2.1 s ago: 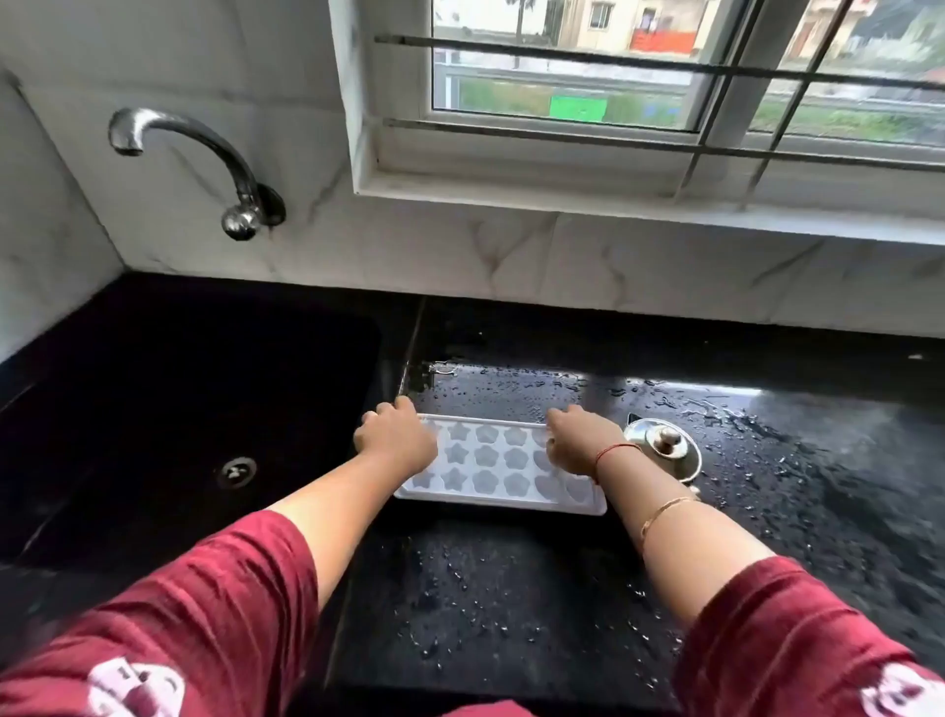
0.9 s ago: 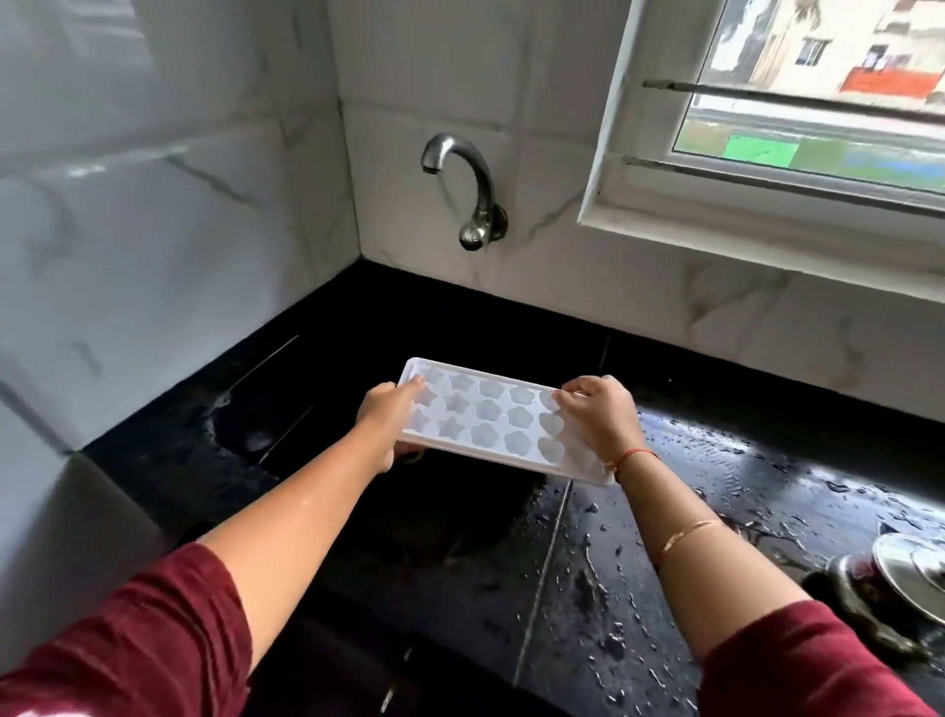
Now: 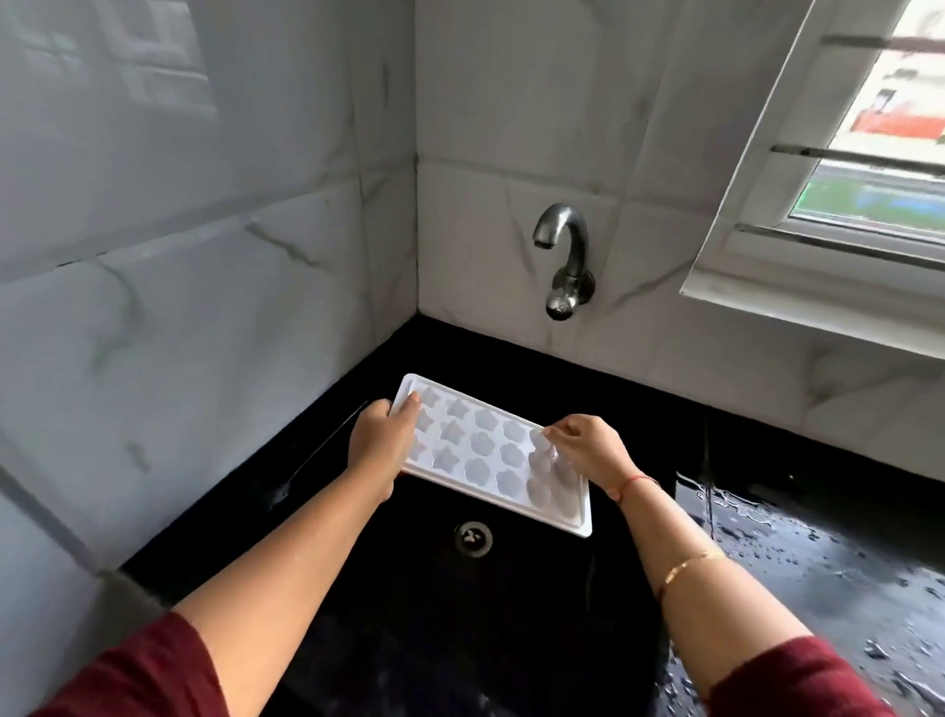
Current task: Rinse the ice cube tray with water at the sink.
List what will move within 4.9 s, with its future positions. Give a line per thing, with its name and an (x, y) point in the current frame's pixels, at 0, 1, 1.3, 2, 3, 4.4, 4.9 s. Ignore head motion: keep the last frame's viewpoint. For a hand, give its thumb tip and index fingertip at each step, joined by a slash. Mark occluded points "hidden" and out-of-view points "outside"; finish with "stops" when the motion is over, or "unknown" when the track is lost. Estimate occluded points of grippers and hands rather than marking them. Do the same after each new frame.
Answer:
white ice cube tray: (492, 452) (516, 392) (533, 402) (556, 399) (565, 382) (561, 374) (561, 369)
left hand: (411, 391)/(407, 424) (462, 337)/(447, 361) (478, 340)/(472, 371) (490, 333)/(491, 363) (504, 322)/(517, 334) (511, 307)/(517, 314) (509, 308)/(513, 310)
right hand: (546, 429)/(546, 444) (547, 307)/(567, 283) (552, 306)/(563, 288) (554, 323)/(563, 285) (534, 338)/(517, 335) (539, 328)/(522, 317) (533, 329)/(518, 320)

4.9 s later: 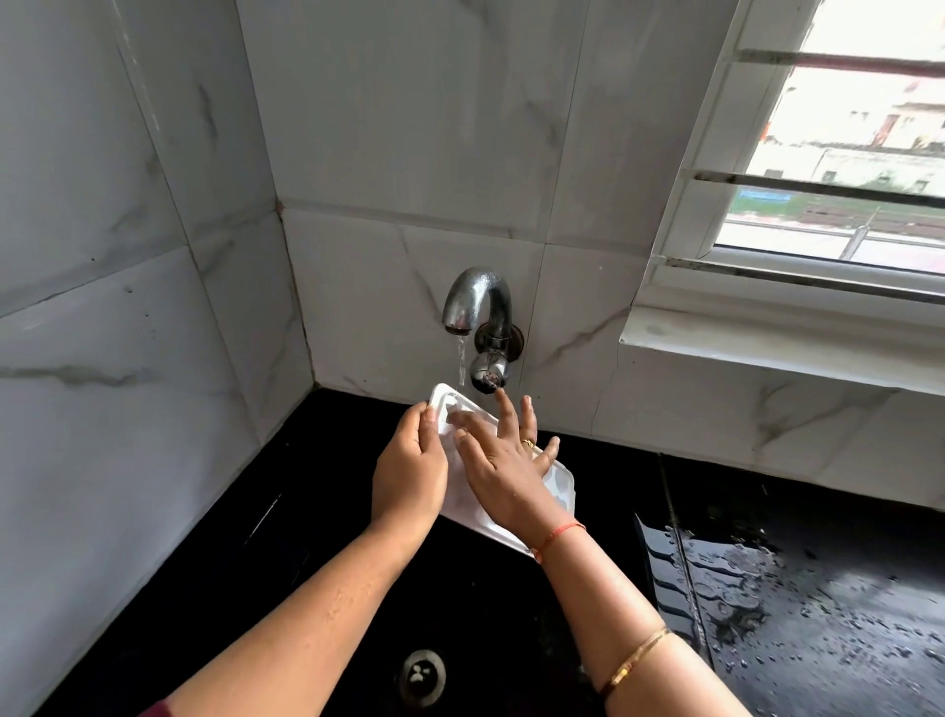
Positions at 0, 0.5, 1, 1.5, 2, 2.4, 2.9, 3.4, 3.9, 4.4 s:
white ice cube tray: (503, 475) (482, 461) (476, 459) (482, 462) (482, 461) (476, 460) (475, 465) (458, 458) stops
left hand: (425, 404)/(431, 398) (393, 399)/(408, 402) (394, 397)/(409, 400) (403, 400)/(418, 403) (405, 401)/(418, 401) (395, 400)/(411, 402) (392, 405)/(407, 404) (373, 402)/(390, 403) (369, 396)/(389, 402) (364, 403)/(383, 406)

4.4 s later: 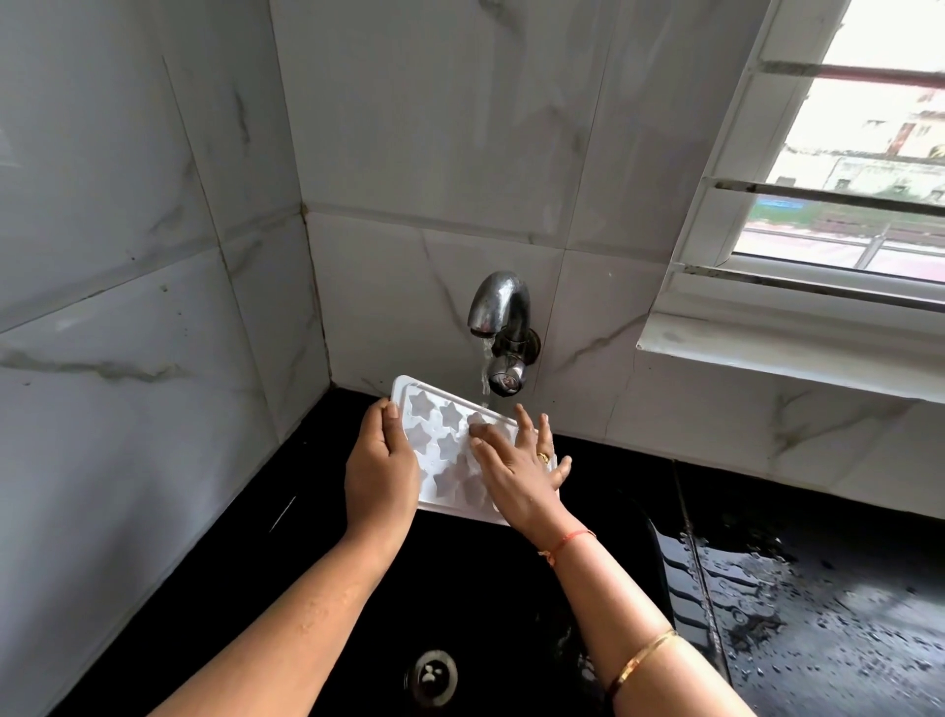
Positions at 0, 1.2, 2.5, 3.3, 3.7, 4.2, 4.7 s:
white ice cube tray: (475, 455) (478, 458) (445, 457) (445, 452) (444, 458) stops
left hand: (387, 403)/(405, 406) (392, 402)/(407, 403) (346, 398)/(363, 397) (343, 396)/(360, 398) stops

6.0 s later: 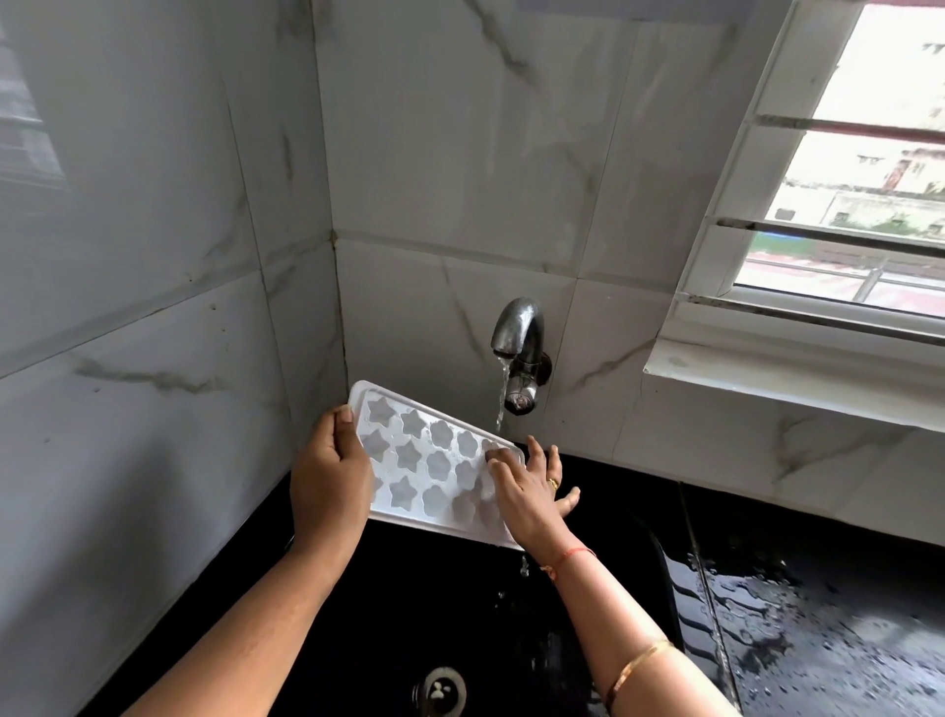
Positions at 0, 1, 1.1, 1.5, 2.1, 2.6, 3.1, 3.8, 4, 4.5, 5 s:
white ice cube tray: (439, 467) (439, 470) (442, 471) (440, 471) (429, 468) (413, 462) (415, 466) (413, 463) (418, 467) (421, 467) (445, 473)
left hand: (337, 410)/(353, 419) (335, 413)/(350, 425) (334, 411)/(349, 420) (335, 414)/(354, 424) (315, 407)/(335, 425) (295, 403)/(315, 412) (299, 406)/(318, 412) (295, 403)/(318, 424) (302, 408)/(323, 423) (304, 410)/(324, 416) (343, 410)/(360, 419)
right hand: (495, 461)/(477, 452) (494, 455)/(474, 444) (501, 453)/(480, 443) (496, 456)/(475, 443) (506, 453)/(483, 449) (497, 454)/(478, 447) (491, 454)/(477, 446) (497, 451)/(482, 447) (492, 452)/(481, 445) (497, 452)/(482, 446) (508, 460)/(492, 467)

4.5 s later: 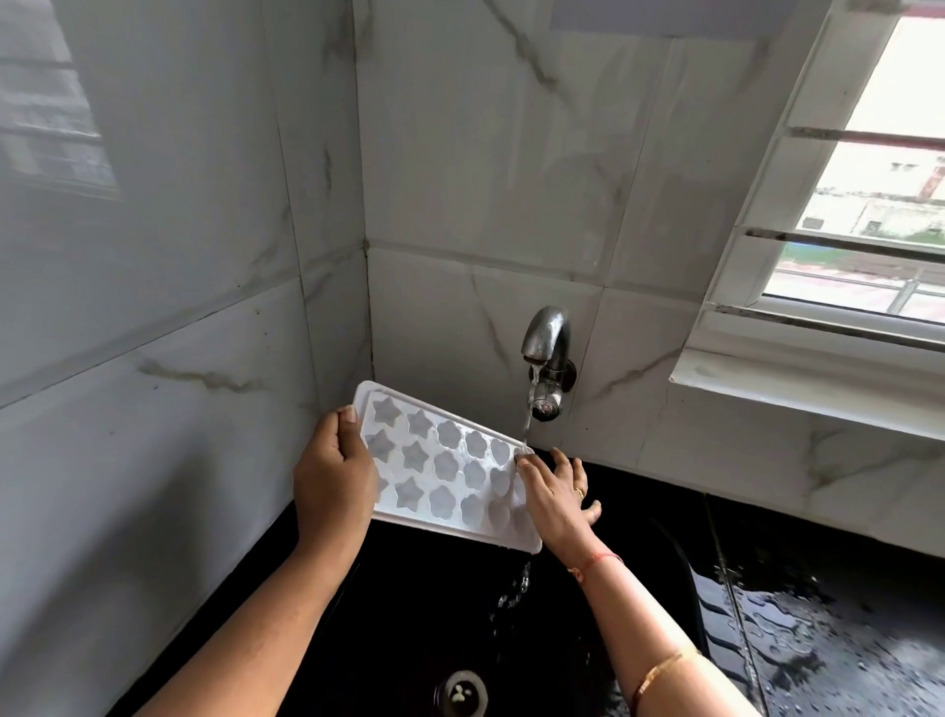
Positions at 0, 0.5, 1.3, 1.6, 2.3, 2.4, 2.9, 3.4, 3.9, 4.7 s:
white ice cube tray: (452, 469) (474, 475) (550, 492) (554, 496) (553, 492) (552, 490) (554, 497) (553, 494) (550, 499) (541, 477)
left hand: (343, 411)/(360, 417) (378, 412)/(393, 420) (502, 412)/(512, 425) (509, 408)/(514, 420) (511, 407)/(518, 423) (507, 408)/(513, 421) (508, 414)/(513, 424) (506, 413)/(509, 422) (505, 417)/(508, 426) (485, 406)/(490, 413)
right hand: (523, 456)/(508, 450) (535, 464)/(518, 471) (522, 478)/(495, 456) (534, 465)/(506, 450) (541, 465)/(511, 445) (536, 467)/(507, 448) (536, 471)/(507, 456) (538, 473)/(508, 458) (533, 482)/(504, 462) (535, 482)/(511, 475)

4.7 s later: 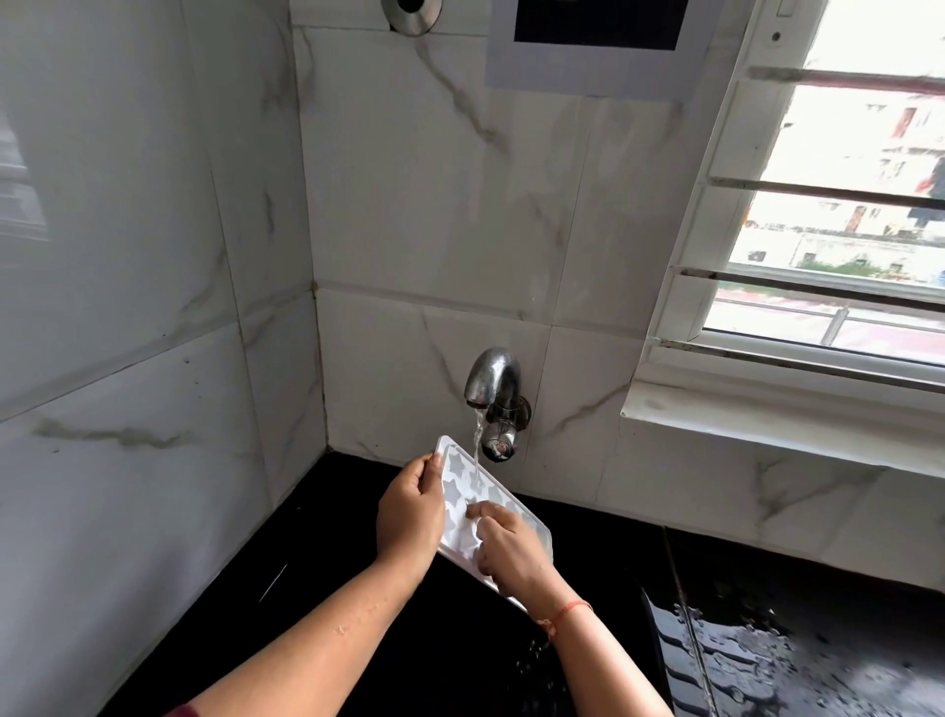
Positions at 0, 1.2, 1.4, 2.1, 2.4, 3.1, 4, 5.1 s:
white ice cube tray: (492, 523) (490, 517) (493, 510) (490, 515) (489, 518) (475, 506) stops
left hand: (433, 451)/(439, 457) (428, 449)/(435, 457) (432, 442)/(440, 449) (428, 447)/(433, 451) (428, 449)/(433, 449) (404, 445)/(415, 449) (397, 447)/(411, 457) (394, 444)/(408, 453)
right hand: (485, 529)/(460, 523) (480, 518)/(456, 514) stops

